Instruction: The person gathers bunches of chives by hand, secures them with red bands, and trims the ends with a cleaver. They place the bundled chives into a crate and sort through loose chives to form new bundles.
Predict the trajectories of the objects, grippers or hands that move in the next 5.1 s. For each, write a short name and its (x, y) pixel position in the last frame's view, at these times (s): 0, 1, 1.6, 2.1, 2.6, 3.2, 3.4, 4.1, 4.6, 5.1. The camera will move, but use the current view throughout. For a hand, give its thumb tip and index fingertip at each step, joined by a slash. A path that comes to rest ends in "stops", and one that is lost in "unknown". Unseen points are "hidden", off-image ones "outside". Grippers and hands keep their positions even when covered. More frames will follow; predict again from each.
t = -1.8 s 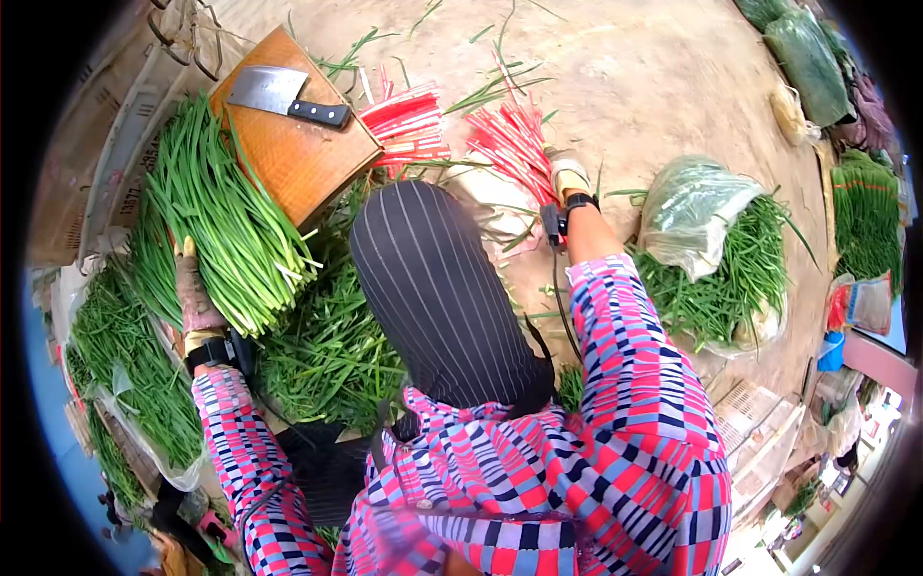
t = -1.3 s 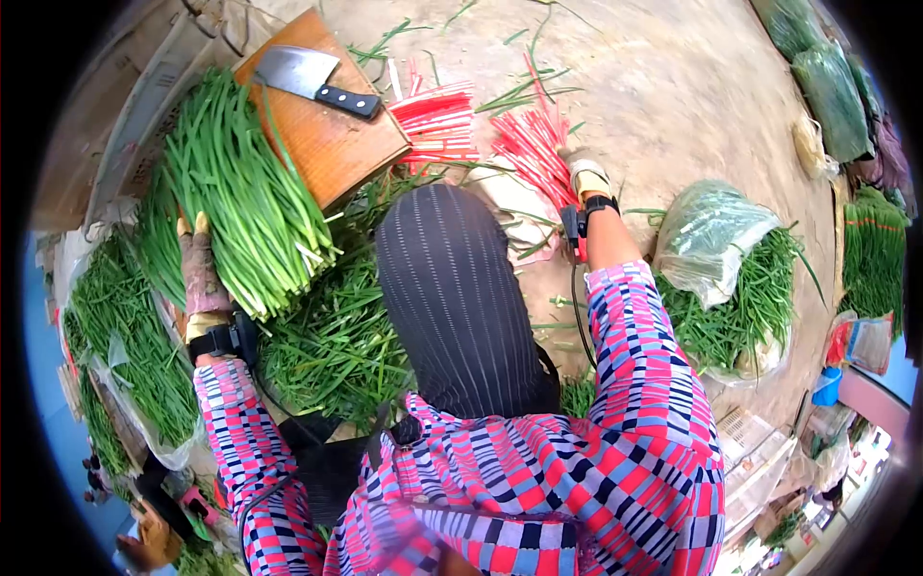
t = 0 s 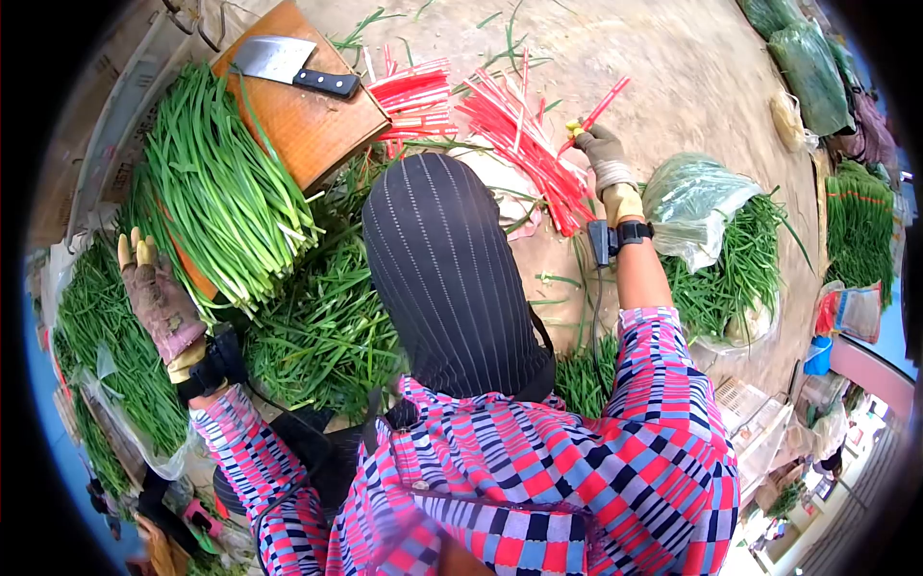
large bunch of chives: (219, 190) (219, 190) (205, 190) (214, 205) (217, 198) (217, 198) (217, 198) (217, 198) (201, 184) (205, 197)
red band: (600, 109) (584, 84) (170, 114) (189, 120) (238, 351) (286, 211) (278, 204) (249, 179) (200, 211) (180, 229)
left hand: (136, 256)/(125, 237) (190, 289)/(179, 276) (199, 209)/(194, 213) (171, 243)/(168, 248) (206, 364)/(220, 354) (203, 295)/(204, 293) (192, 253)/(199, 253) (169, 263)/(168, 269) (204, 217)/(201, 218) (173, 242)/(176, 241)
right hand: (577, 133)/(573, 126) (583, 159)/(578, 153) (221, 184)/(235, 172) (233, 165)/(244, 139) (313, 292)/(320, 290) (279, 182)/(289, 189) (262, 179)/(279, 176) (259, 164)/(269, 155) (205, 200)/(209, 193) (243, 161)/(255, 147)

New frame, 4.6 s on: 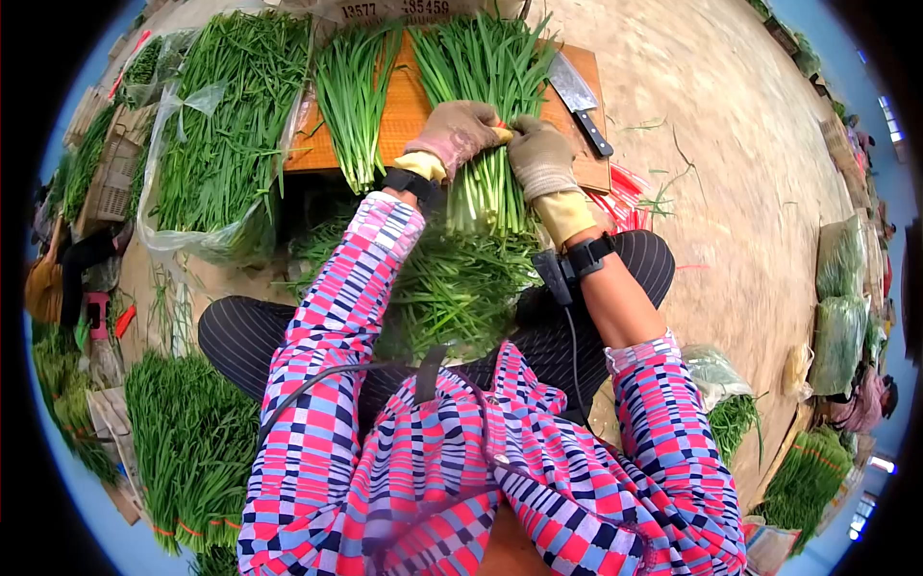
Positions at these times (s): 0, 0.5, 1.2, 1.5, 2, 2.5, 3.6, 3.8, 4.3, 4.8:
red band: (500, 128) (462, 115) (430, 147) (439, 140) (428, 145) hidden (437, 123) (453, 119) (469, 110) (513, 134)
handful of chives: hidden hidden (478, 110) (465, 128) (426, 62) (343, 82) hidden hidden hidden hidden
left hand: (503, 136)/(493, 132) (470, 121)/(466, 122) (422, 138)/(421, 134) (436, 149)/(437, 136) (413, 131)/(423, 134) (420, 141)/(429, 138) (444, 124)/(442, 122) (460, 120)/(459, 122) (481, 114)/(474, 119) (494, 127)/(483, 129)
right hand: (518, 128)/(517, 125) (551, 135)/(555, 133) (493, 165)/(518, 141) (441, 185)/(481, 148) (479, 81)/(475, 84) (369, 154)/(381, 147) (473, 199)/(491, 174) (558, 169)/(572, 163) (534, 131)/(542, 129) (502, 115)/(509, 112)

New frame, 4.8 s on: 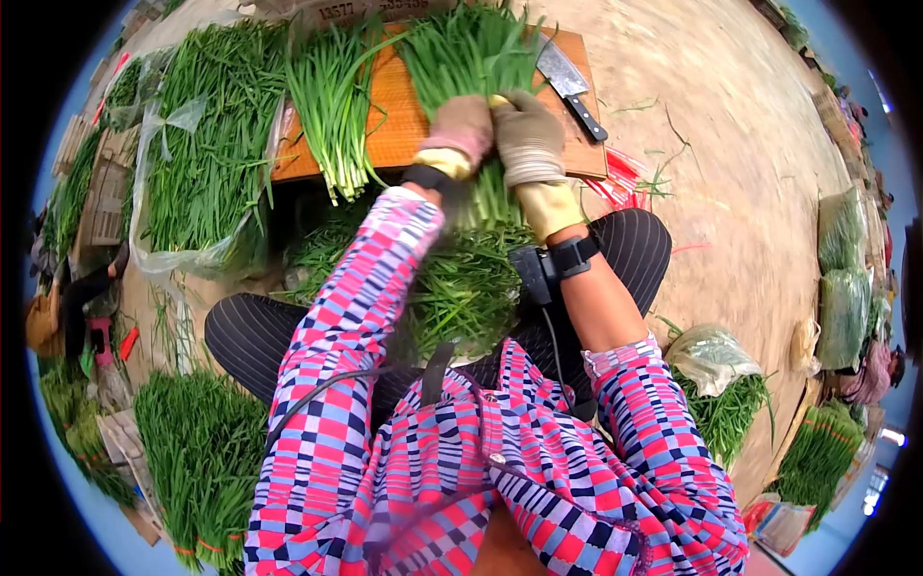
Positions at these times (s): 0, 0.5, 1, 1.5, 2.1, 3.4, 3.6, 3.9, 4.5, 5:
large bunch of chives: (479, 89) (489, 97) (482, 91) (483, 95) (488, 112) (476, 87) (466, 76) (477, 92) (477, 85) (476, 96)
red band: (509, 118) (551, 142) (501, 118) (558, 142) (554, 143) (500, 118) (504, 118) (502, 125) (507, 115) (494, 120)
left hand: (489, 113)/(477, 117) (510, 125)/(486, 119) (505, 127)/(487, 118) (485, 111)/(478, 112) (480, 109)/(475, 109) (497, 123)/(497, 116) (496, 133)/(496, 122) (501, 135)/(495, 125) (505, 122)/(494, 110) (484, 128)/(484, 115)
right hand: (498, 98)/(504, 95) (581, 128)/(598, 123) (523, 137)/(534, 134) (498, 161)/(508, 150) (517, 270)/(516, 268) (509, 124)/(514, 118) (503, 129)/(504, 118) (509, 140)/(513, 127) (502, 127)/(507, 119) (490, 139)/(496, 121)

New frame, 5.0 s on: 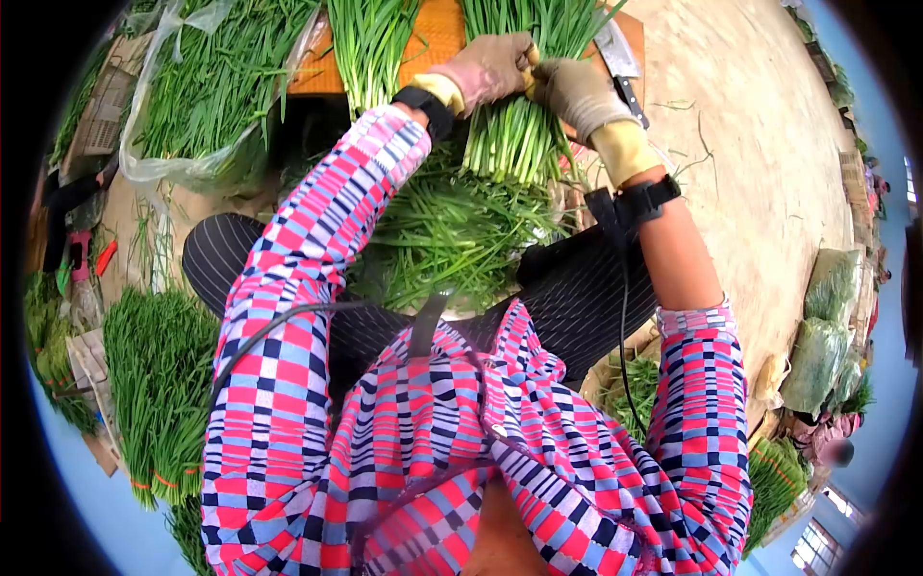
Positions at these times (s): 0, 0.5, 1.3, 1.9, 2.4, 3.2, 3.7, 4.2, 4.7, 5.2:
large bunch of chives: (526, 43) (540, 40) hidden outside hidden (424, 30) outside (420, 2) (425, 8) (414, 4)
red band: (545, 70) (531, 71) hidden (553, 64) hidden (511, 43) hidden hidden hidden hidden
cleaver with black handle: (620, 60) (620, 60) (620, 60) (620, 60) (620, 60) (620, 60) (627, 45) (594, 78) (583, 73) (609, 50)
left hand: (528, 76)/(531, 64) (521, 39)/(563, 62) (545, 81)/(584, 98) (399, 7)/outside (461, 61)/(460, 38) (544, 75)/(537, 70) (538, 77)/(571, 31) (542, 71)/(554, 45) (544, 69)/(558, 45) (502, 72)/outside
right hand: (531, 89)/(540, 73) (565, 68)/(570, 61) unknown

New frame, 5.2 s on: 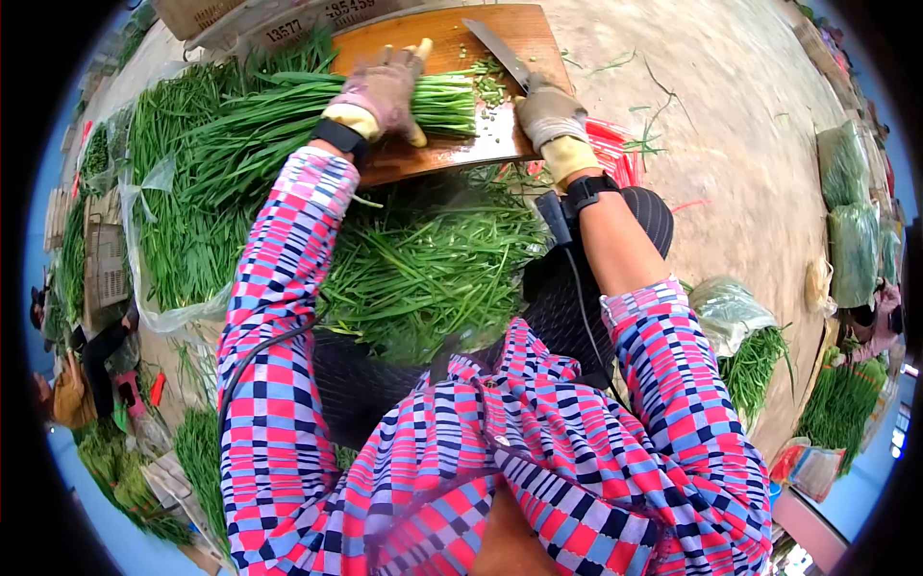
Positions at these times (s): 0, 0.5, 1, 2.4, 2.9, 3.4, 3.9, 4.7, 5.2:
large bunch of chives: (310, 115) (316, 112) (312, 119) (102, 180) (276, 474) (357, 466) (289, 467) (250, 479) (250, 479)
red band: hidden (403, 103) (403, 101) hidden outside (337, 546) (271, 516) (254, 545) (254, 545)
cleaver with black handle: (503, 58) (452, 26) stops
clear plastic bag of chive scraps: (425, 271) (425, 271) (425, 271) (425, 271) (425, 271) (425, 271) (425, 271) (403, 219) (396, 212)
left hand: (413, 135)/(426, 43) (382, 130)/(400, 56) (366, 120)/(392, 58) unknown
right hand: (523, 96)/(537, 86) (463, 123)/(465, 121) (733, 207)/(741, 201) (141, 240)/(108, 197) (237, 211)/(224, 206) (375, 101)/(362, 97) (479, 112)/(479, 109) (502, 188)/(504, 185) (503, 140)/(510, 139)

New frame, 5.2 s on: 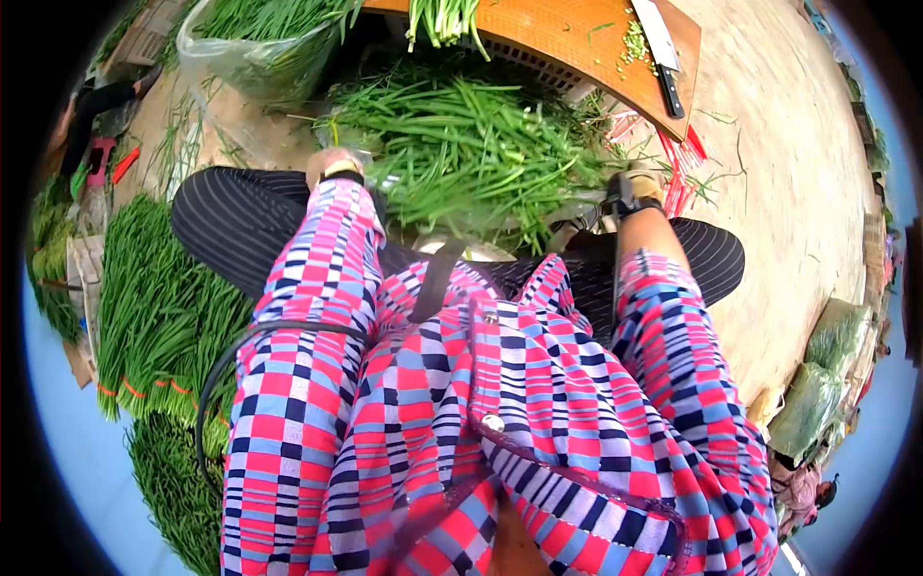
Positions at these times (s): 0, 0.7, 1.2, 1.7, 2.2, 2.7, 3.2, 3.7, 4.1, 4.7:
small bunch of chives: (444, 17) (444, 17) (444, 17) (444, 17) (444, 17) (444, 17) outside outside outside outside
cleaver with black handle: (659, 46) (659, 46) (659, 46) (659, 46) (659, 46) (659, 46) (659, 46) (674, 48) (686, 59) (638, 10)
clear plastic bag of chive scraps: (469, 156) (476, 149) (460, 133) (492, 112) (477, 128) (455, 149) (489, 136) stops
left hand: (366, 170)/(361, 166) (347, 120)/(322, 118) (296, 81)/(291, 81) (261, 43)/(264, 46) (394, 91)/(412, 57) (425, 232)/(425, 230) outside outside outside outside
right hand: (614, 174)/(619, 178) (660, 138)/(660, 149) (715, 126)/(711, 128) (792, 124)/(782, 112) (664, 120)/(662, 112) (523, 218)/(525, 216) (494, 9)/(505, 1) (691, 70)/(692, 71) (691, 78)/(693, 67) (656, 35)/(650, 16)

